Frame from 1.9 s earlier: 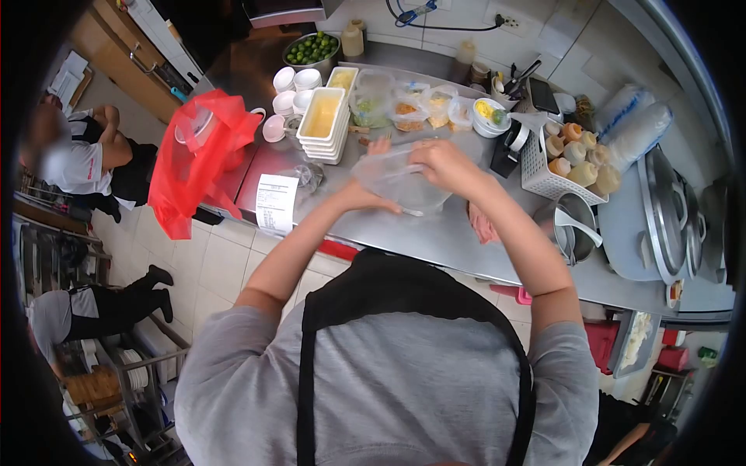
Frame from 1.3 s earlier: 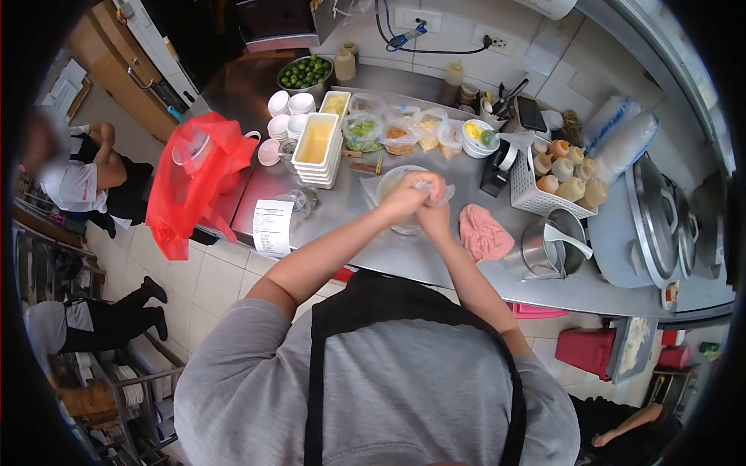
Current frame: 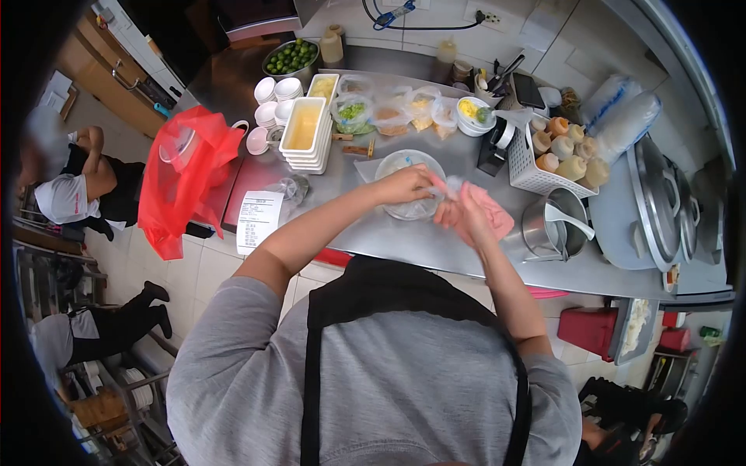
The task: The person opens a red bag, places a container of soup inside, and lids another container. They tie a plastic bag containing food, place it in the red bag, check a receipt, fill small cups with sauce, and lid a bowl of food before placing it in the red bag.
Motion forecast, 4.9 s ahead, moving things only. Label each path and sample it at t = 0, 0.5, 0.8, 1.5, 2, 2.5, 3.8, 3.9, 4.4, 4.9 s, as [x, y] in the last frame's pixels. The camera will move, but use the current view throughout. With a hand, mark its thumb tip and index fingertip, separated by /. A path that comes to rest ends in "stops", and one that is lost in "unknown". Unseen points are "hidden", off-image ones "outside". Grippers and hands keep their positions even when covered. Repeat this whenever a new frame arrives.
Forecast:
left hand: [428, 193]/[432, 191] [434, 184]/[436, 186] [427, 201]/[421, 195] [411, 203]/[412, 198] [408, 208]/[411, 204] [408, 190]/[410, 186] [410, 182]/[409, 171] [410, 182]/[413, 173] [409, 173]/[413, 168] [411, 174]/[410, 180]
right hand: [451, 189]/[441, 190] [445, 185]/[441, 181] [446, 209]/[455, 209] [408, 222]/[403, 232] [394, 187]/[384, 187] [414, 176]/[413, 174] [417, 182]/[420, 179] [417, 182]/[419, 178] [414, 183]/[415, 180] [418, 149]/[420, 151]

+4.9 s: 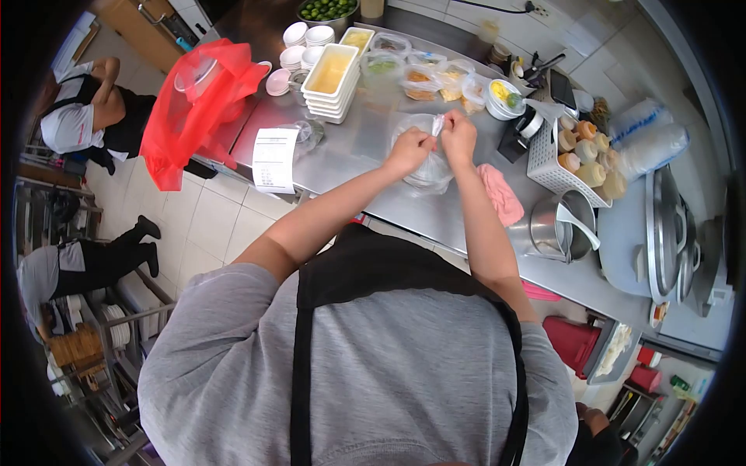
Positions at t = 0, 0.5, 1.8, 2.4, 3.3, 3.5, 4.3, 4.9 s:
round lidded container in clear plastic bag: [422, 157] [421, 153] [150, 116] [186, 115] [175, 104] stops
red tote bag: [200, 107] [200, 107] [184, 114] [187, 105] [179, 113] stops
long white printed receipt: [274, 160] [274, 160] hidden hidden [271, 143] [268, 139] [260, 149] [257, 145]
left hand: [433, 138]/[431, 145] [341, 103]/[340, 94] [130, 131]/[126, 118] [138, 131]/[137, 113] [259, 145]/[266, 150] [250, 145]/[259, 147] [249, 157]/[255, 160] [245, 161]/[253, 161]
right hand: [444, 116]/[446, 118] [427, 145]/[436, 141] [149, 100]/[151, 96] [185, 103]/[179, 97] [281, 167]/[285, 165] [277, 159]/[281, 154] [271, 169]/[275, 161] [271, 163]/[275, 156]

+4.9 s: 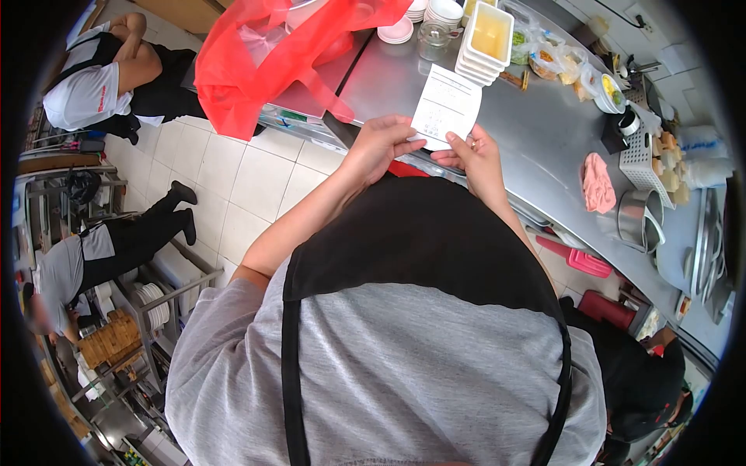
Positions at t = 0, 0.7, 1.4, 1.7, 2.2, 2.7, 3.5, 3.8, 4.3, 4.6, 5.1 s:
red tote bag: [275, 52] [275, 52] [266, 49] [282, 41] [293, 36] stops
long white printed receipt: [446, 107] [432, 108] outside [276, 39] [270, 43] [270, 43] [270, 43] [270, 43] [270, 43] [270, 43] hidden
small clear bag of condiments: hidden [366, 72] [264, 29] [300, 59] [296, 56] [296, 56] hidden hidden hidden hidden hidden
white order ticket with black lines: hidden hidden hidden hidden hidden hidden [647, 125] [653, 139] [639, 192] [611, 342] outside
white order ticket with dense print: hidden hidden hidden hidden hidden hidden hidden hidden [620, 225] [615, 357] outside
left hand: [411, 123]/[418, 123] [380, 92]/[387, 86] [301, 82]/[301, 81] [316, 102]/[318, 86] [322, 88]/[330, 66] outside [654, 127]/[651, 113] [658, 145]/[656, 133] [645, 187]/[644, 189] [618, 338]/[619, 336] outside
right hand: [450, 130]/[446, 121] [450, 93]/[449, 75] [285, 10]/[278, 11] [300, 55]/[292, 53] unknown

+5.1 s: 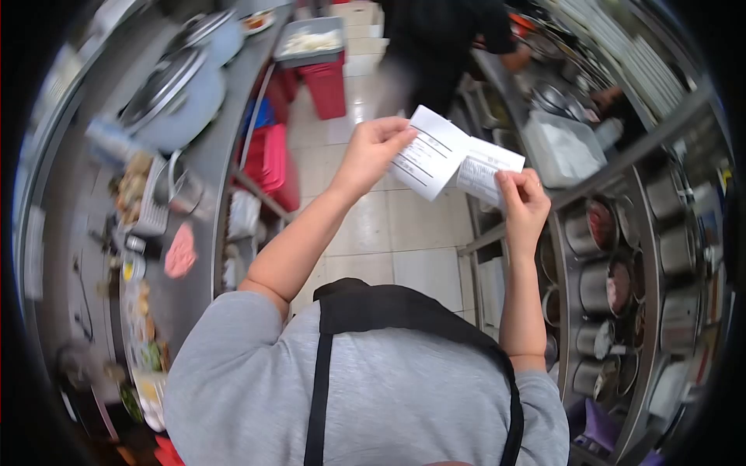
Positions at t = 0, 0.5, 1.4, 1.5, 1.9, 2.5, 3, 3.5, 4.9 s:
white order ticket with black lines: [429, 151] [595, 89] hidden hidden hidden hidden hidden hidden hidden
white order ticket with dense print: [490, 172] [565, 212] [596, 258] [593, 300] [544, 416] outside outside hidden hidden
left hand: [413, 130]/[420, 129] [587, 71]/[588, 72] [667, 45]/[666, 40] [651, 76]/[658, 74] [562, 414]/[560, 419] outside outside outside outside
right hand: [500, 175]/[501, 178] [568, 222]/[573, 213] [588, 266]/[596, 262] [583, 310]/[594, 306] [531, 424]/[544, 424] outside outside unknown

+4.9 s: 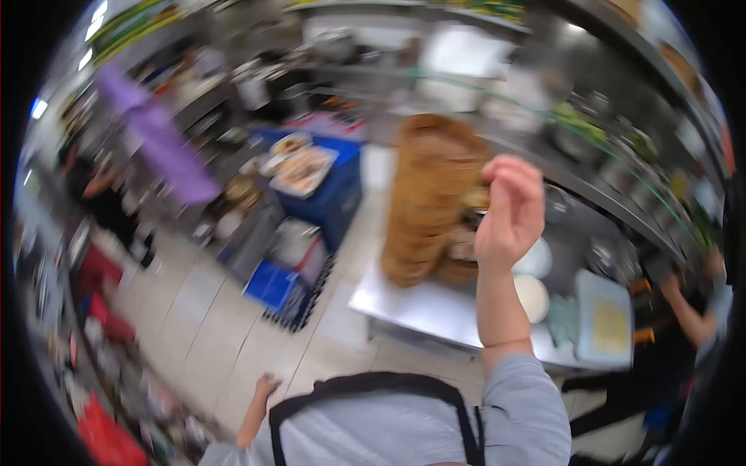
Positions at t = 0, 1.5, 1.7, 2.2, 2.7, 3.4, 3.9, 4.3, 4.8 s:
red tote bag: [107, 433] [107, 433] [103, 439] [113, 448] [113, 448] [113, 448] [110, 446] [117, 453] outside
left hand: [282, 379]/[269, 372] [90, 421]/[91, 425] unknown
right hand: [498, 178]/[502, 169] [104, 360]/[103, 363] [102, 356]/[101, 358] [89, 376]/[90, 378] [100, 420]/[101, 422] [95, 405]/[96, 407] [100, 423]/[103, 426] [108, 443]/[109, 449] unknown

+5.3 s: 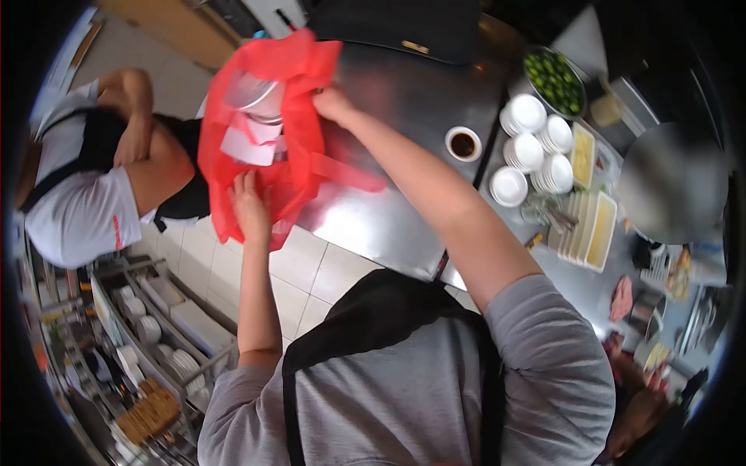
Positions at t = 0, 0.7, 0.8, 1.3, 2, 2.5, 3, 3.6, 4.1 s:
small yellow sachet: hidden [525, 260] [532, 274] [593, 246] [593, 246] [593, 246] [593, 246] hidden hidden
pink cloth: [621, 298] [621, 298] [621, 298] [621, 301] [602, 247] [578, 290] [607, 322] [483, 271] [577, 311]
left hand: [265, 185]/[253, 168] [479, 223]/[477, 199] [495, 242]/[495, 218] [539, 296]/[543, 278] [562, 313]/[566, 299] [580, 320]/[584, 307] [572, 332]/[575, 316] [505, 329]/[507, 311] [435, 294]/[427, 277]
right hand: [305, 88]/[308, 79] [537, 283]/[536, 278] [543, 294]/[541, 290] [626, 286]/[625, 284] [620, 278]/[635, 267] [603, 326]/[608, 306] [621, 326]/[631, 331] [469, 291]/[479, 267] [592, 312]/[599, 297]

